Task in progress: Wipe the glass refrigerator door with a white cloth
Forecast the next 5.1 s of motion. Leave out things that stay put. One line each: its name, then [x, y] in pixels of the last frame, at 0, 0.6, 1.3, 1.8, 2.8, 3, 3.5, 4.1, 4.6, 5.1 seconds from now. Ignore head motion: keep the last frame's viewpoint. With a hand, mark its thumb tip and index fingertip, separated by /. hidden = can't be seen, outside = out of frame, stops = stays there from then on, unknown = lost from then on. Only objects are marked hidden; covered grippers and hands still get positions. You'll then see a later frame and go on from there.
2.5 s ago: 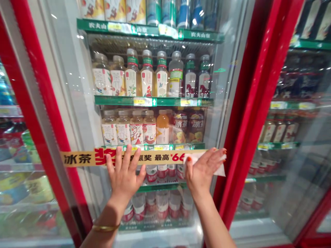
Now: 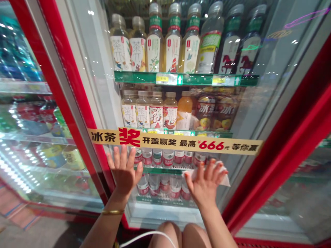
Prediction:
white cloth: [206, 177] [223, 158] [172, 151] [172, 154] [232, 167] [212, 159] [199, 163] [207, 167] [184, 158] [150, 146]
left hand: [139, 161]/[134, 148] [140, 160]/[133, 150] [139, 161]/[132, 149] [136, 167]/[124, 154] [162, 161]/[164, 151] [162, 161]/[163, 152] [162, 161]/[163, 151] [143, 164]/[139, 155] [140, 171]/[123, 161] [146, 185]/[141, 168]
right hand: [186, 169]/[201, 160] [197, 150]/[228, 143] [152, 155]/[153, 138] [153, 159]/[154, 142] [205, 160]/[233, 151] [190, 158]/[209, 144] [181, 164]/[189, 150] [180, 162]/[194, 148] [159, 162]/[167, 145] [139, 162]/[125, 150]

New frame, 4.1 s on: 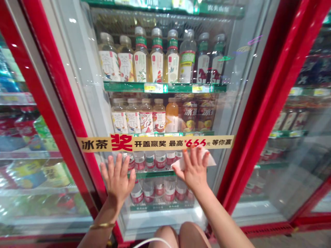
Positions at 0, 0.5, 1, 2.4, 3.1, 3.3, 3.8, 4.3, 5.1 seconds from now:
white cloth: [194, 162] [174, 156] [141, 149] [109, 150] [126, 170] [118, 145] [139, 155] [142, 167] [154, 160]
left hand: [136, 167]/[132, 158] [133, 174]/[116, 165] [140, 187]/[134, 170] [129, 148]/[93, 142] [148, 171]/[134, 153] [143, 152]/[111, 137] [157, 165]/[142, 143] [155, 174]/[148, 153] [168, 170]/[161, 149]
right hand: [171, 161]/[181, 146] [151, 163]/[157, 145] [131, 165]/[118, 154] [181, 166]/[186, 154] [179, 163]/[180, 152] [180, 162]/[181, 151] [181, 165]/[182, 153] [188, 162]/[193, 151] [189, 165]/[195, 154]

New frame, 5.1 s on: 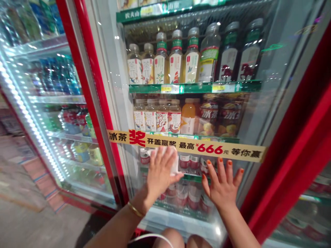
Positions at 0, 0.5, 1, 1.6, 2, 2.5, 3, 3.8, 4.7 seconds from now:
white cloth: [164, 161] [169, 169] [164, 168] [148, 141] [131, 154] [133, 146] [152, 141] [146, 148] [129, 167]
left hand: [178, 174]/[172, 151] [179, 179]/[181, 159] [183, 178]/[181, 157] [171, 153]/[151, 132] [155, 159]/[132, 141] [154, 152]/[131, 138] [170, 153]/[153, 132] [163, 156]/[152, 140] [147, 173]/[138, 158]

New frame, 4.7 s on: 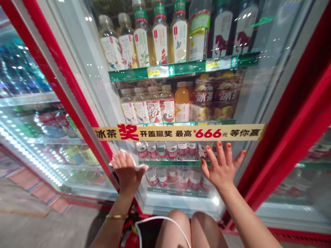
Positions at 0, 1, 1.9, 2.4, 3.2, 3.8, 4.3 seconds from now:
white cloth: [128, 162] [136, 148] [153, 128] [189, 135] [217, 115] [238, 128] [242, 126]
left hand: [147, 165]/[136, 152] [156, 153]/[128, 140] [175, 140]/[151, 117] [198, 149]/[202, 121] [211, 142]/[243, 108] [236, 151]/[274, 120] [158, 137]/[149, 118]
right hand: [203, 159]/[207, 147] [204, 160]/[208, 148] [202, 158]/[207, 148] [206, 160]/[218, 154] [206, 164]/[231, 160] [231, 174]/[267, 164] [204, 131]/[235, 111]

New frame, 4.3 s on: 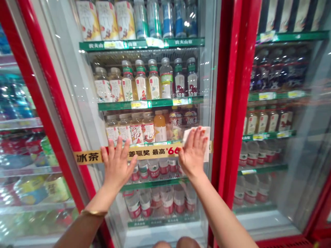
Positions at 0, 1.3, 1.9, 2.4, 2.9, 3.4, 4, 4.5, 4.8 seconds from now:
white cloth: [197, 143] [191, 153] [176, 188] [187, 199] [174, 198] [167, 192] [148, 155] [127, 147] [162, 176]
left hand: [137, 157]/[129, 141] [137, 157]/[128, 142] [140, 175]/[140, 165] [141, 175]/[141, 164] [142, 175]/[141, 164] [124, 184]/[119, 174] [124, 195]/[109, 187] stops
right hand: [174, 149]/[190, 133] [176, 162]/[180, 147] [167, 196]/[160, 187] [178, 204]/[169, 196] [164, 207]/[154, 198] [156, 202]/[144, 193] [133, 171]/[125, 157] [116, 164]/[102, 152] [158, 183]/[143, 178]

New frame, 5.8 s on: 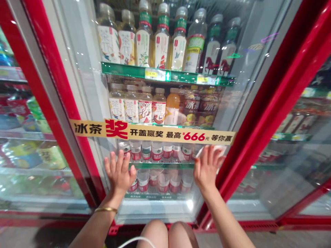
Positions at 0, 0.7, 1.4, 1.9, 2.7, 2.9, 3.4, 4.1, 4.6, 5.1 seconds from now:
white cloth: [209, 159] [170, 154] [175, 116] [161, 97] [166, 89] [227, 45] [239, 58] [206, 86] [147, 85] [106, 48]
left hand: [132, 165]/[128, 156] [133, 165]/[128, 155] [132, 165]/[127, 156] [132, 165]/[127, 156] [109, 125]/[90, 104] [114, 124]/[94, 103] [114, 125]/[95, 104] [113, 125]/[95, 104] [113, 125]/[91, 104] [109, 130]/[76, 110]
right hand: [191, 160]/[199, 148] [164, 158]/[154, 148] [156, 135]/[148, 114] [146, 114]/[132, 90] [153, 106]/[137, 84] [202, 51]/outside [214, 74]/[235, 30] [185, 102]/[179, 79] [135, 102]/[115, 90] [96, 77]/[60, 52]

